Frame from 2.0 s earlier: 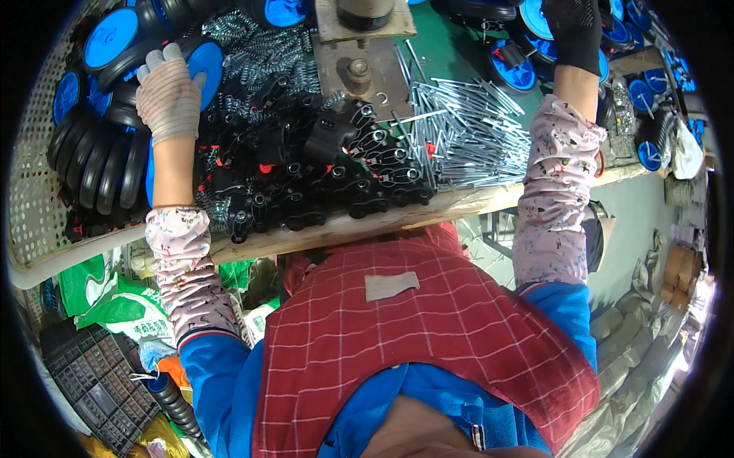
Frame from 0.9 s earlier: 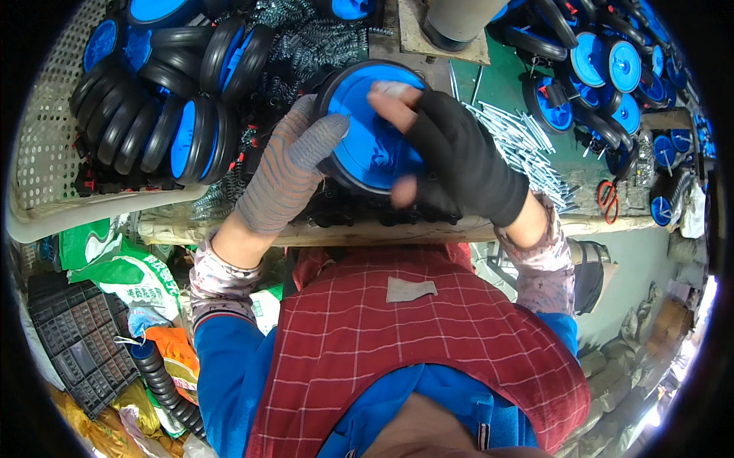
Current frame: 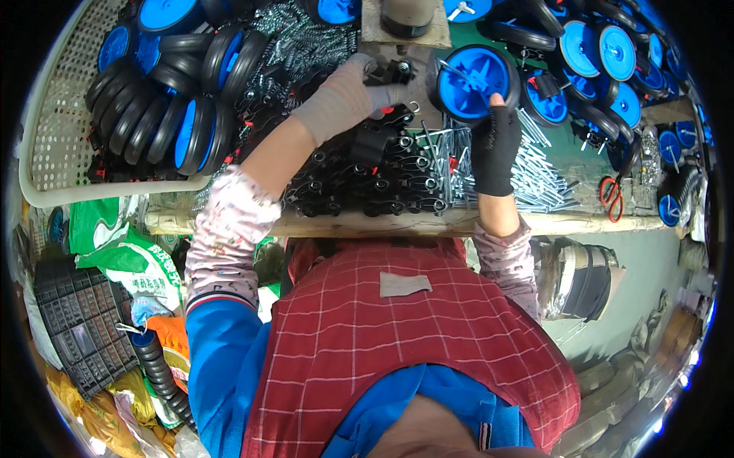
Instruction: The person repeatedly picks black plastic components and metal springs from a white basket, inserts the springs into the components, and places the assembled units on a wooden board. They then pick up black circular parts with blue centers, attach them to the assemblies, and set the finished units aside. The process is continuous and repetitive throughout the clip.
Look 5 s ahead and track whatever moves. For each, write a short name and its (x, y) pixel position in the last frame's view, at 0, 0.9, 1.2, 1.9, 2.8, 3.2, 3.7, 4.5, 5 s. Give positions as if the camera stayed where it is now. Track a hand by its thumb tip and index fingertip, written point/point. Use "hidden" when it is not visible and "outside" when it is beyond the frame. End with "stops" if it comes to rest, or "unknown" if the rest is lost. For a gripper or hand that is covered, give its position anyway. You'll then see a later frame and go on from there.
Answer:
black wheel with blue hub: (474, 84) (444, 73) hidden hidden hidden hidden hidden hidden hidden
black wheel with blue hub: (221, 57) (221, 57) (244, 42) (356, 102) (411, 122) (484, 105) (474, 87) (471, 80) (437, 72)
black plastic bracket with red tab: (390, 85) (412, 79) hidden hidden hidden hidden hidden hidden hidden
black plastic bracket with red tab: hidden hidden hidden hidden hidden (380, 125) (455, 147) (398, 81) (408, 78)
steel axle pin: (455, 71) (387, 70) hidden hidden hidden hidden hidden hidden hidden
steel axle pin: hidden hidden hidden hidden hidden (460, 105) (448, 74) (434, 71) (384, 63)
left hand: (402, 93)/(384, 73) (304, 77)/(273, 43) (249, 56)/(227, 47) (321, 100)/(327, 88) (363, 101)/(391, 106) (379, 167)/(349, 131) (446, 177)/(439, 116) (417, 81)/(406, 88) (323, 59)/(297, 40)
right hand: (488, 106)/(488, 94) (436, 89)/(465, 60) (561, 18)/(558, 5) (482, 133)/(479, 123) (442, 175)/(428, 112) (504, 119)/(495, 123) (502, 113)/(489, 97) (473, 90)/(478, 85) (425, 91)/(461, 61)

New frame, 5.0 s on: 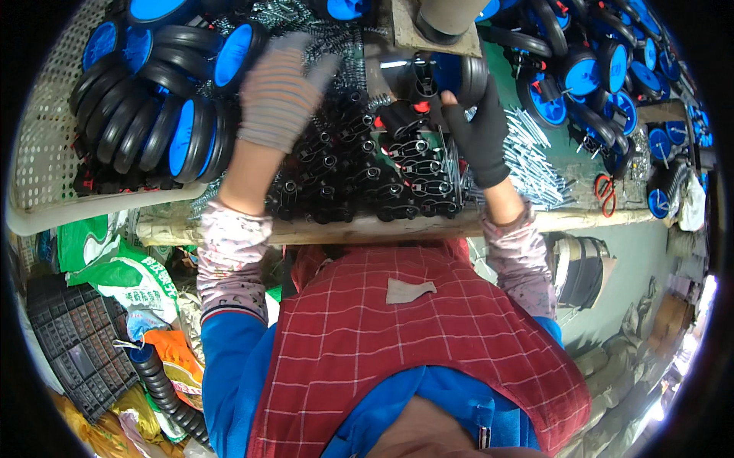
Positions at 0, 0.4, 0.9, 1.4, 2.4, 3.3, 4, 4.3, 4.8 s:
black wheel with blue hub: (239, 56) (247, 37) (398, 121) (430, 126) (487, 90) hidden hidden hidden hidden
black wheel with blue hub: hidden hidden (271, 38) (271, 38) (271, 38) (270, 27) (430, 122) (433, 111) (501, 107)
black plastic bracket with red tab: (398, 117) (398, 117) hidden hidden (411, 79) hidden hidden hidden hidden
steel axle pin: hidden hidden (435, 123) (442, 106) (453, 79) hidden hidden hidden hidden
steel axle pin: hidden hidden hidden hidden hidden hidden (434, 121) (453, 113) (473, 105)
left hand: (334, 58)/(306, 36) (262, 48)/(233, 42) (369, 118)/(369, 102) (397, 100)/(417, 99) (419, 81)/(413, 88) (287, 53)/(266, 46) (391, 110)/(393, 99) (392, 87)/(421, 89) (390, 168)/(390, 131)
right hand: (440, 94)/(475, 65) (542, 30)/(531, 17) (446, 136)/(448, 127) (429, 205)/(426, 101) (492, 101)/(491, 95) (543, 42)/(540, 37) (452, 135)/(448, 123) (422, 196)/(414, 103) (511, 119)/(508, 117)

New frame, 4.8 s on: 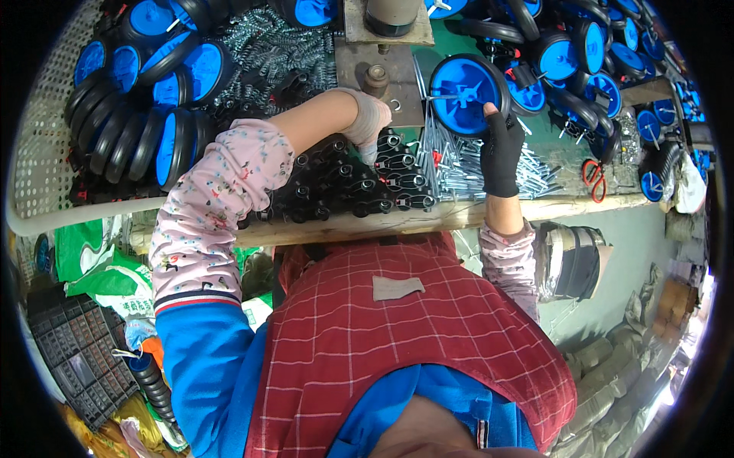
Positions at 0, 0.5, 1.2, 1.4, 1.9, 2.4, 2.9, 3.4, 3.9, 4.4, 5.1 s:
black wheel with blue hub: (468, 95) (465, 81) (420, 65) (470, 51) hidden hidden hidden hidden hidden hidden hidden
black wheel with blue hub: (314, 10) (314, 10) (314, 4) (316, 2) (276, 20) (356, 119) (418, 136) (462, 90) (442, 73) (436, 58) hidden
black wheel with blue hub: hidden hidden hidden hidden (301, 2) (301, 2) (301, 2) (301, 2) (301, 2) (304, 4) (264, 26)
black plastic bracket with red tab: hidden (371, 75) (389, 77) (447, 65) hidden hidden hidden hidden hidden hidden hidden
black plastic bracket with red tab: hidden hidden hidden hidden hidden hidden hidden (339, 74) (376, 75) (389, 74) hidden
steel axle pin: (445, 97) (435, 71) (365, 67) hidden hidden hidden hidden hidden hidden hidden hidden
steel axle pin: hidden hidden hidden hidden hidden (380, 115) (409, 190) (453, 90) (408, 69) (366, 53) hidden
left hand: (365, 166)/(365, 130) (388, 81)/(379, 83) (303, 10)/outside outside (248, 27)/(241, 4) (333, 153)/(337, 152) (338, 123)/(323, 77) (344, 97)/(328, 67) (385, 75)/(381, 75) (284, 5)/outside (268, 61)/(255, 32)
right hand: (484, 108)/(481, 106) (465, 101)/(476, 78) (415, 80)/(440, 53) (490, 35)/(492, 34) (458, 120)/(462, 115) (402, 121)/(389, 106) (446, 151)/(443, 117) (476, 107)/(480, 91) (440, 81)/(454, 71) (412, 90)/(440, 60) outside

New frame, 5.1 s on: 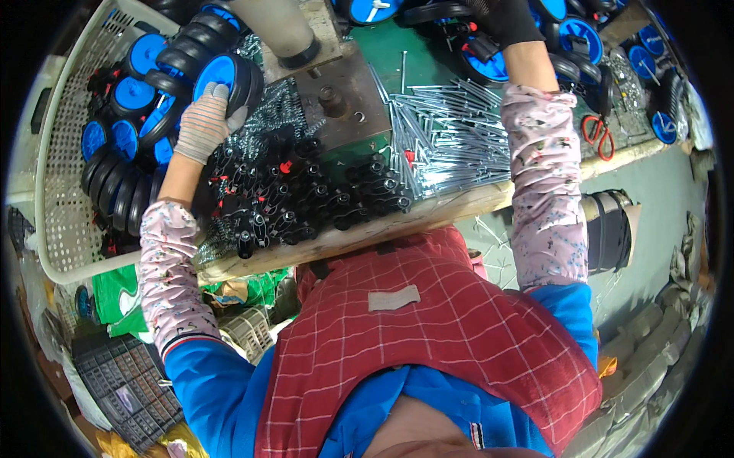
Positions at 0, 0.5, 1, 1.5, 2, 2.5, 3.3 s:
black wheel with blue hub: (220, 82) (227, 87) (284, 145) (342, 183) (404, 78) (399, 63) (358, 64)
black wheel with blue hub: (248, 89) (253, 98) (235, 101) stops
black plastic bracket with red tab: hidden hidden hidden hidden (282, 126) (333, 94) (333, 91)
steel axle pin: (404, 71) (407, 64) (290, 130) (325, 96) (353, 72) (375, 55) (290, 85)
left hand: (240, 107)/(221, 86) (238, 105)/(224, 90) (274, 143)/(286, 130) (311, 179)/(336, 146) (293, 130)/(269, 111) (355, 103)/(347, 101) (285, 110)/(273, 94)
right hand: outside (394, 49)/(411, 48) (319, 146)/(301, 110) (403, 244)/(342, 178) (446, 82)/(430, 74) (417, 73)/(420, 67) (358, 96)/(379, 59)

